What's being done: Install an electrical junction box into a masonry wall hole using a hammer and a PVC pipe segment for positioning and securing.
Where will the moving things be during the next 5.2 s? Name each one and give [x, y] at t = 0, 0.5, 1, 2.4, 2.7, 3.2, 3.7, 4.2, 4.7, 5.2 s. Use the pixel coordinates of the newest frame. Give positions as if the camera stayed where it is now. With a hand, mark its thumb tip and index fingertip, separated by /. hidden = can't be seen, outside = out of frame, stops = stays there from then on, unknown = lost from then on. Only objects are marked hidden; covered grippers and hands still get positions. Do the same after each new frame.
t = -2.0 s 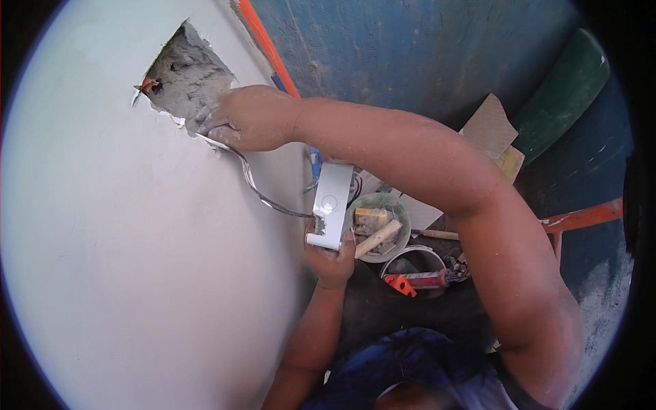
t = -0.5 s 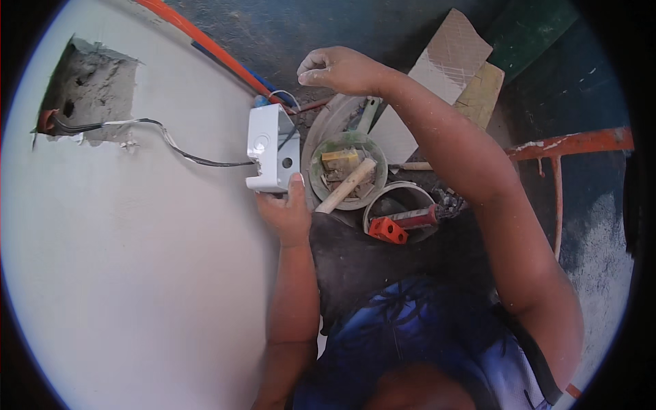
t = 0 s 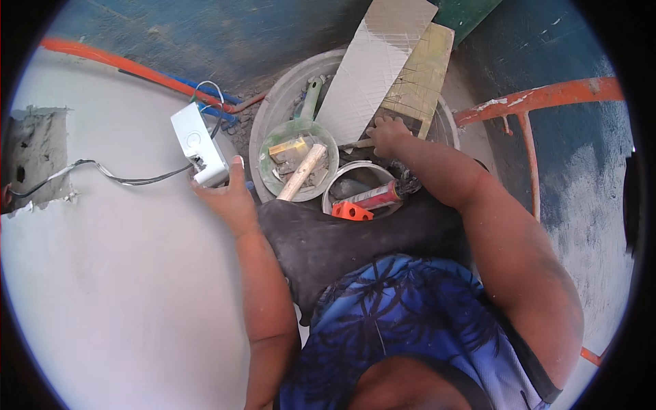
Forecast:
white electrical junction box: [200, 146] [216, 158] [175, 130] stops
white PVC pipe with nail: [302, 172] [299, 175] [332, 126] [89, 183] [124, 168] [283, 148] [148, 144] [96, 172] [93, 178] [92, 181]
claw hammer: [364, 143] [364, 143] hidden [354, 135] [376, 88] [314, 10] [302, 34] [298, 74] [176, 85] [171, 59]
black electrical wires: [104, 171] [101, 174] [54, 187] stops
left hand: [233, 158]/[198, 164] [260, 187]/[192, 189] [318, 204]/[278, 181] [97, 199]/[115, 171] [130, 189]/[153, 147] [258, 171]/[313, 151] [155, 170]/[183, 139] [94, 189]/[112, 158] [93, 195]/[111, 167] [92, 194]/[110, 170]
right hand: [375, 140]/[371, 127] [318, 171]/[309, 160] [355, 119]/[341, 91] [367, 132]/[366, 123] [393, 102]/[394, 91] [277, 37]/[263, 33] [272, 68]/[262, 76] [297, 110]/[285, 103] [173, 100]/[181, 117] [185, 56]/[172, 89]

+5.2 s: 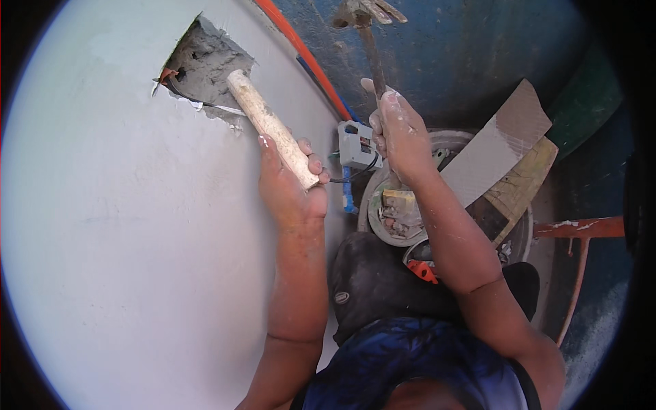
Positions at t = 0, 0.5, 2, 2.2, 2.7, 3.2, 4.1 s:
white PVC pipe with nail: [273, 129] [277, 127] [262, 123] [260, 123] [251, 126] [254, 123] [307, 123]
claw hammer: [380, 90] [339, 94] [387, 84] [353, 70] [288, 67] [303, 44] [422, 76]
left hand: [262, 138]/[286, 132] [265, 138]/[290, 133] [242, 132]/[277, 117] [244, 132]/[279, 118] [231, 137]/[263, 119] [230, 130]/[261, 113] [296, 131]/[317, 128]
right hand: [389, 93]/[363, 107] [333, 100]/[325, 126] [390, 84]/[376, 123] [358, 68]/[351, 112] [301, 66]/[308, 96] [297, 66]/[309, 87] [423, 71]/[406, 114]

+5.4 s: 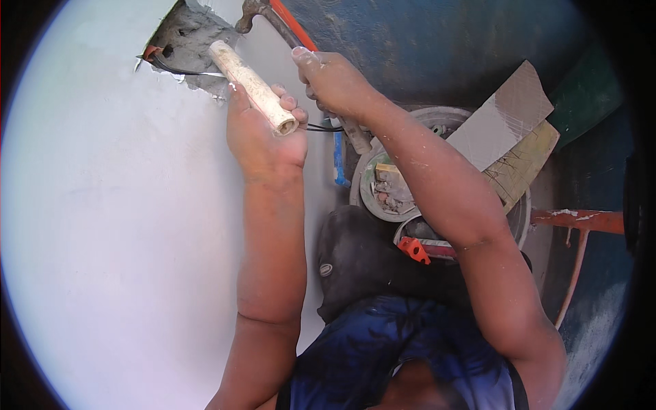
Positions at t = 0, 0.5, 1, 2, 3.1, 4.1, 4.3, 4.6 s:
white PVC pipe with nail: [253, 87] [259, 83] [247, 93] [282, 77] [236, 95] stops
claw hammer: [297, 49] [298, 54] [349, 37] [381, 89] [346, 51] [257, 34] [329, 99] [357, 90]
left hand: [235, 88]/[256, 77] [238, 88]/[257, 75] [229, 95]/[251, 83] [266, 89]/[301, 92] [218, 100]/[254, 86] [214, 97]/[244, 84] [215, 94]/[248, 83] [213, 97]/[245, 89]
right hand: [298, 44]/[310, 76] [303, 44]/[309, 71] [348, 34]/[336, 73] [379, 91]/[379, 131] [350, 52]/[347, 98] [277, 41]/[287, 62] [272, 26]/[283, 27] [321, 6]/[329, 53]

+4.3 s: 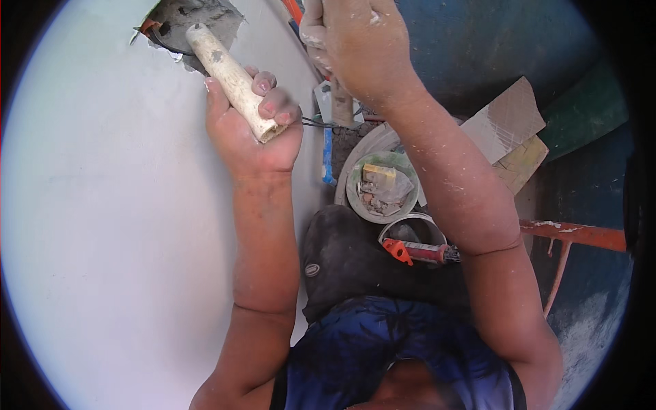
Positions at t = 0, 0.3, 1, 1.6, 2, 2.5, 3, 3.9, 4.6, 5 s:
white PVC pipe with nail: [234, 82] [236, 85] [239, 79] [241, 70] [234, 73] [232, 71] [241, 73] [233, 81] [228, 82] [244, 75]
claw hammer: [341, 97] [374, 92] [386, 42] [376, 30] outside [316, 48] [359, 12] [322, 1] [329, 22] [264, 31]
left hand: [216, 79]/[255, 70] [213, 82]/[250, 77] [213, 77]/[248, 71] [218, 68]/[251, 64] [211, 72]/[242, 63] [211, 70]/[239, 58] [225, 78]/[254, 67] [214, 87]/[249, 68] [208, 83]/[240, 66] [220, 81]/[248, 66]
right hand: [295, 13]/[301, 16] [351, 1]/[349, 50] [389, 21]/[365, 68] [378, 26]/[363, 75] outside/[328, 52] outside/[279, 25] [353, 8]/[354, 67] outside/[306, 51] outside/[306, 34] [267, 28]/[283, 62]

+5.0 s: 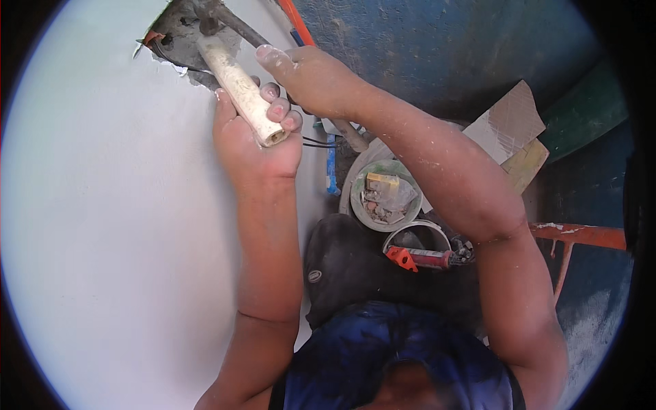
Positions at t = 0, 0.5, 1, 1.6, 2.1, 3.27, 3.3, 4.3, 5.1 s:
white PVC pipe with nail: [242, 90] [276, 98] [249, 100] [243, 99] [244, 99] [243, 105] [241, 106] [261, 80] [263, 113]
claw hammer: [261, 44] [449, 82] [411, 94] [359, 66] [324, 39] [363, 59] [370, 61] [376, 65] [389, 54]
left hand: [218, 96]/[246, 80] [257, 103]/[295, 97] [227, 108]/[267, 96] [224, 114]/[266, 95] [218, 115]/[261, 98] [222, 111]/[264, 102] [221, 113]/[262, 103] [232, 77]/[274, 65] [253, 129]/[278, 123]
right hand: [265, 41]/[281, 75] [424, 71]/[415, 110] [377, 113]/[382, 129] [327, 77]/[342, 85] [280, 62]/[294, 66] [323, 78]/[329, 84] [331, 80]/[338, 87] [340, 81]/[352, 92] [379, 69]/[384, 87]

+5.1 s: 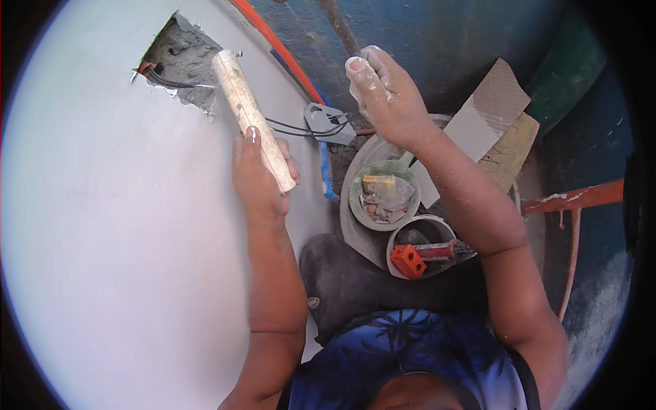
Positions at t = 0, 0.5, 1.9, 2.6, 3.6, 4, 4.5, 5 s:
white PVC pipe with nail: [254, 121] [271, 187] [301, 194] [317, 192] [388, 190] [389, 205] stops
claw hammer: [353, 51] [252, 57] [270, 55] [242, 88] [465, 157] [421, 167] stops
black electrical wires: [207, 86] [207, 86] [207, 86] [207, 86] [207, 86] [207, 86] [243, 129] [241, 127]
left hand: [246, 135]/[269, 130] [279, 213]/[291, 200] [310, 216]/[320, 204] [319, 212]/[327, 206] [381, 208]/[366, 202] [377, 197]/[366, 185] [305, 167]/[313, 163] [297, 170]/[309, 167]
right hand: [343, 65]/[356, 82] [261, 84]/[273, 78] [262, 78]/[270, 75] [258, 102]/[266, 96] [467, 182]/[474, 183] [454, 171]/[453, 165] [226, 84]/[227, 73] [240, 70]/[242, 62]

